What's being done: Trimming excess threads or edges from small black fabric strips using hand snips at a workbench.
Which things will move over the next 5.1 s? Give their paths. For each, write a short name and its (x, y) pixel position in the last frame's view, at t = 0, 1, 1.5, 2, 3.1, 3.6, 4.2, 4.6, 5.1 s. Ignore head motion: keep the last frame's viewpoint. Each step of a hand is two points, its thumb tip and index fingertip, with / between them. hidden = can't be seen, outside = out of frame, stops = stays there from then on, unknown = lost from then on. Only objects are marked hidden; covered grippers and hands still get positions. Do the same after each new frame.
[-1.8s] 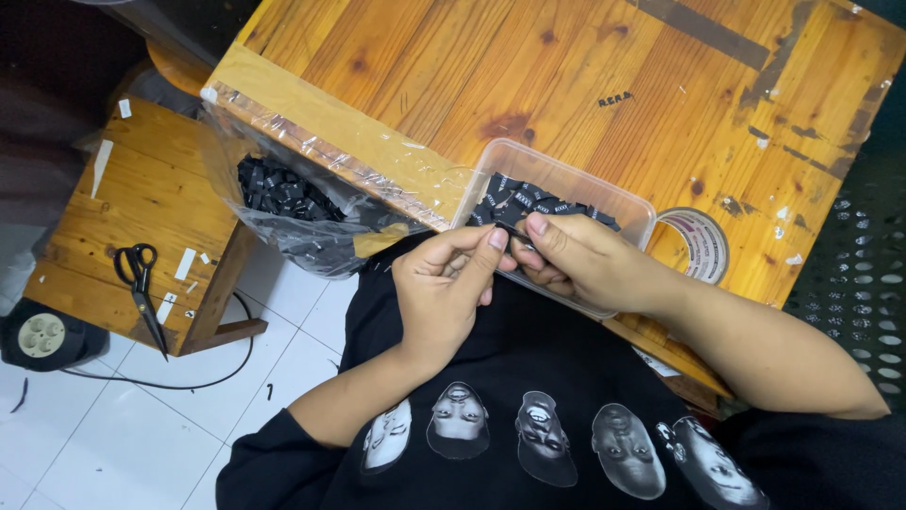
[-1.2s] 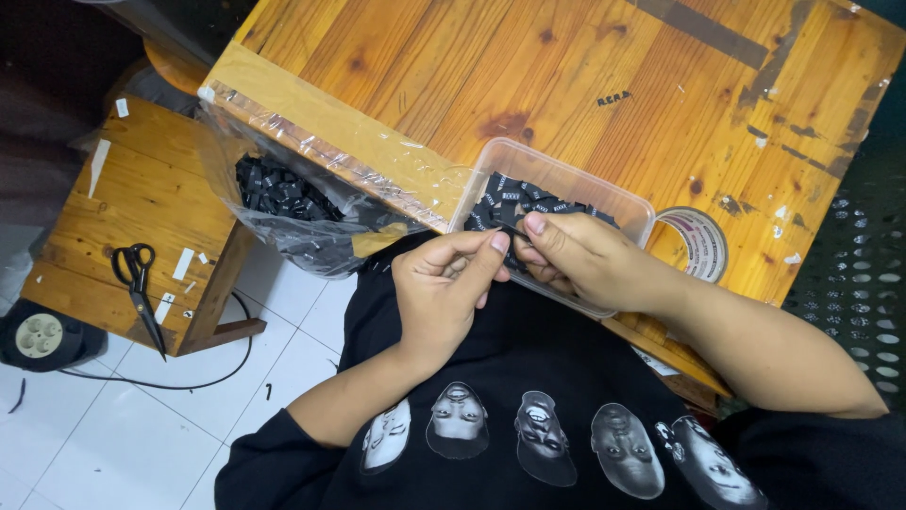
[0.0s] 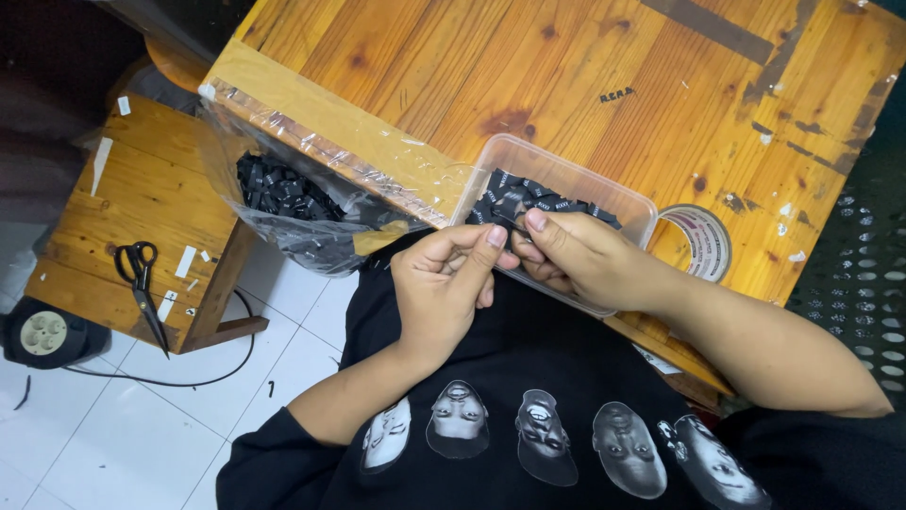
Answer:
black thread snips: (524, 232) (523, 233) (524, 232) (524, 234) (523, 235) (522, 235) (521, 236) (522, 236) (561, 213)
black fabric label strip: (504, 222) (506, 226) (506, 225) (500, 237) (507, 225) (507, 225) (507, 226) (507, 226) (518, 241)
right hand: (529, 206)/(542, 270) (526, 207)/(550, 271) (528, 208)/(552, 273) (526, 211)/(545, 278) (526, 211)/(549, 277) (525, 210)/(547, 277) (522, 212)/(546, 274) (525, 215)/(538, 279) (510, 262)/(522, 218)

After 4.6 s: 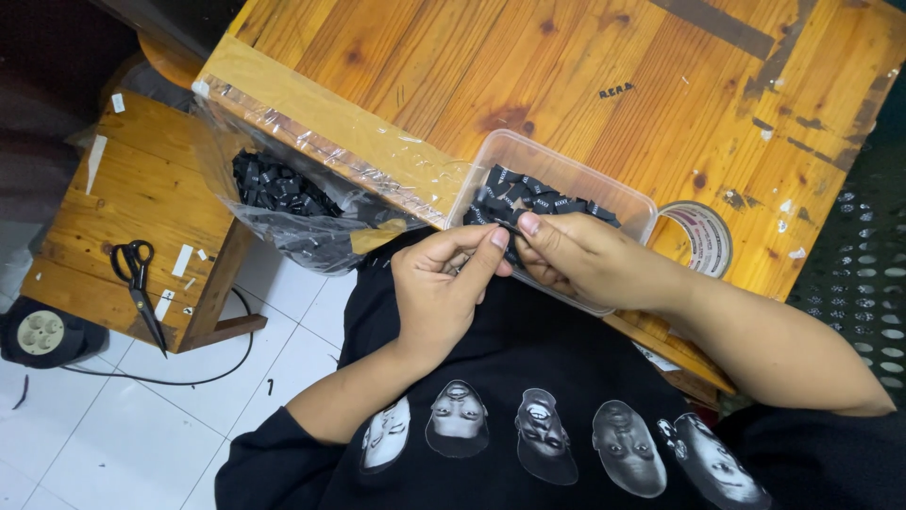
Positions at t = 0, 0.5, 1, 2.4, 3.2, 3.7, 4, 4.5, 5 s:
black thread snips: (521, 234) (561, 211) (592, 189) (525, 237) (525, 235) (525, 235) (526, 234) (525, 236) (556, 219)
black fabric label strip: (505, 224) (517, 239) (529, 233) (508, 226) (512, 229) (509, 228) (510, 227) (511, 229) (514, 238)
left hand: (503, 234)/(506, 224) (505, 240)/(521, 231) (517, 250)/(525, 237) (500, 239)/(503, 228) (506, 242)/(511, 232) (503, 238)/(511, 230) (504, 239)/(511, 234) (504, 242)/(514, 238) (501, 238)/(513, 230)
right hand: (524, 213)/(537, 277) (509, 260)/(521, 216) (544, 220)/(543, 208) (526, 215)/(552, 277) (528, 217)/(548, 279) (530, 219)/(550, 277) (529, 217)/(551, 279) (527, 214)/(555, 276) (533, 224)/(521, 244)

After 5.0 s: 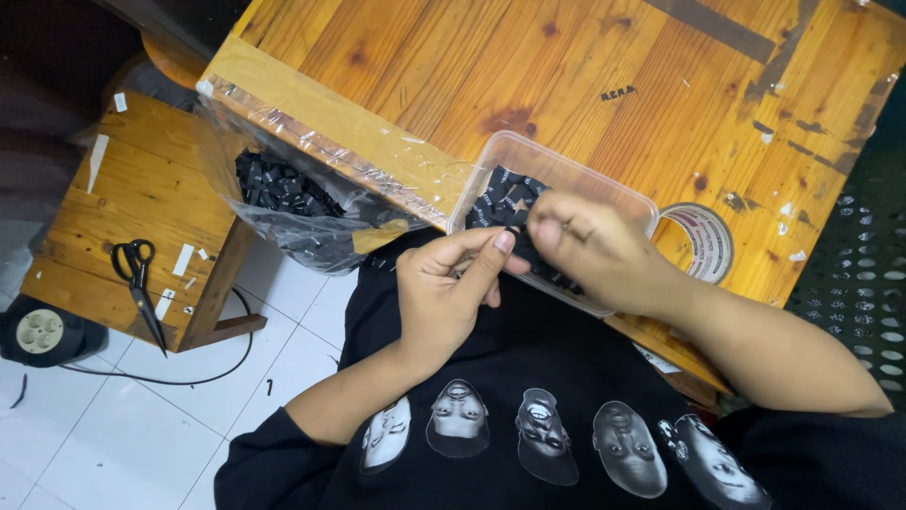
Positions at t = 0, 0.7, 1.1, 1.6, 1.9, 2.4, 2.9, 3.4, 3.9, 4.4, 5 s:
black thread snips: (558, 219) (606, 193) (603, 186) (542, 234) (539, 241) (532, 241) stops
black fabric label strip: (517, 238) (533, 242) (534, 233) (492, 213) (509, 221) stops
left hand: (504, 238)/(516, 230) (526, 259)/(537, 248) (528, 257)/(535, 251) (489, 231)/(500, 221) (504, 239)/(515, 233) (507, 240)/(517, 236) (507, 239)/(517, 236) (507, 238)/(517, 239) (506, 239)/(519, 247) stops
right hand: (535, 224)/(523, 244) (546, 219)/(547, 210) (551, 204)/(550, 198) (553, 219)/(543, 276) (542, 224)/(548, 285) (538, 229)/(556, 287) (537, 221)/(556, 280) (534, 226)/(557, 287) (534, 225)/(560, 282) (532, 226)/(562, 284) (531, 224)/(553, 280)

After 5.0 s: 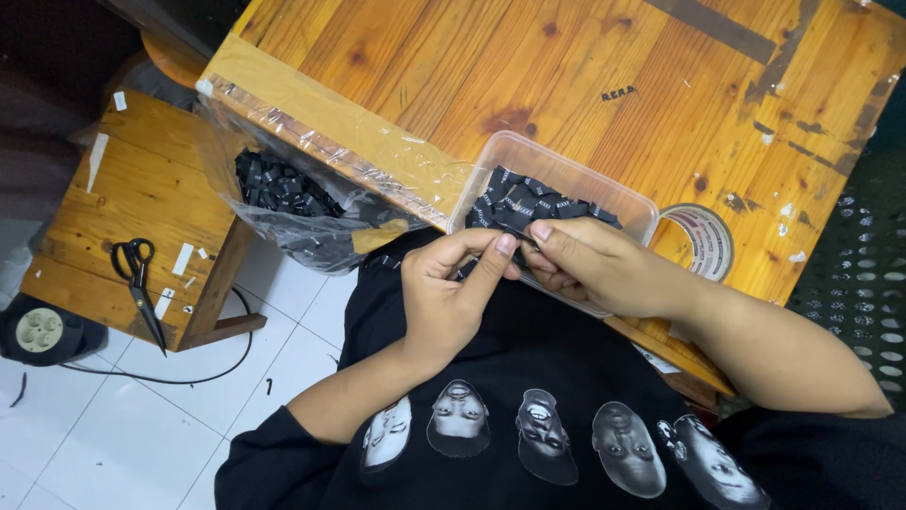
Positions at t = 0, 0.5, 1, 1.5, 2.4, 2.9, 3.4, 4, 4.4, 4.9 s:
black thread snips: (529, 239) (530, 240) (528, 240) (528, 240) (524, 241) (525, 241) (524, 240) (524, 241) (530, 251) (538, 263)
black fabric label strip: (515, 225) (518, 227) (517, 227) (515, 226) (512, 224) (512, 225) (511, 227) (510, 231) (490, 252) (500, 258)
left hand: (511, 238)/(520, 246) (514, 238)/(522, 248) (515, 240)/(524, 248) (511, 238)/(520, 246) (509, 237)/(520, 242) (506, 236)/(516, 242) (509, 237)/(518, 245) (507, 234)/(519, 249) (525, 272)/(504, 192) (523, 256)/(528, 247)
right hand: (532, 224)/(554, 280) (531, 224)/(549, 280) (532, 223)/(551, 284) (531, 225)/(544, 283) (528, 227)/(533, 278) (531, 229)/(540, 283) (531, 228)/(542, 281) (530, 229)/(548, 289) (541, 235)/(563, 295) (546, 246)/(564, 300)

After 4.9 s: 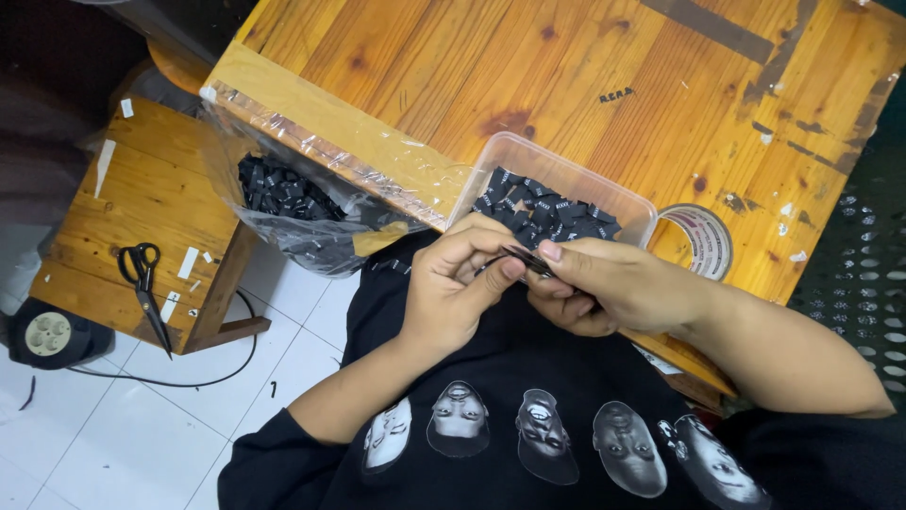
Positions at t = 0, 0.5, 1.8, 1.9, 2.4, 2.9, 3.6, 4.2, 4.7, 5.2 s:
black thread snips: (535, 264) (534, 259) (600, 190) (616, 175) (614, 168) (553, 226) (520, 236) stops
black fabric label strip: (497, 259) (490, 258) (530, 239) (544, 246) (534, 239) (494, 220) (501, 227) (500, 229) (503, 233) (505, 234)
left hand: (520, 257)/(524, 248) (521, 255)/(521, 249) (527, 244)/(537, 217) (532, 255)/(538, 232) (523, 261)/(529, 247) (487, 226)/(484, 215) (496, 227)/(496, 217) (499, 231)/(495, 221) stops
right hand: (542, 247)/(561, 300) (545, 242)/(573, 294) (531, 241)/(585, 216) (547, 229)/(601, 204) (544, 217)/(602, 200) (566, 211)/(557, 257) (528, 222)/(545, 281) stops

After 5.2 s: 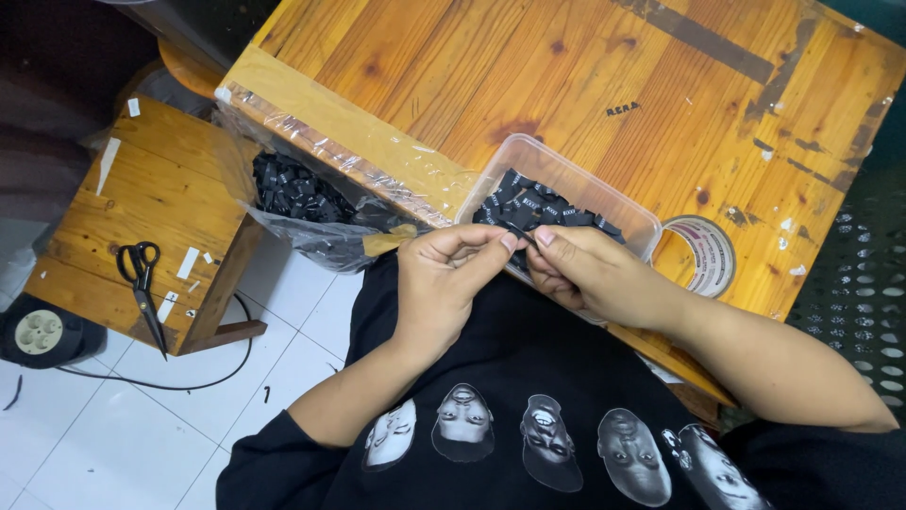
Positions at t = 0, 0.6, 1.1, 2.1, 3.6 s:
black thread snips: (529, 239) (529, 241) (575, 221) (548, 244) (539, 245)
left hand: (515, 236)/(510, 227) (514, 238)/(510, 228) (518, 242)/(523, 238) (494, 229)/(500, 216) (518, 242)/(523, 233)
right hand: (536, 226)/(556, 280) (534, 228)/(553, 283) (528, 254)/(533, 226) (556, 225)/(543, 281) (542, 222)/(560, 289)

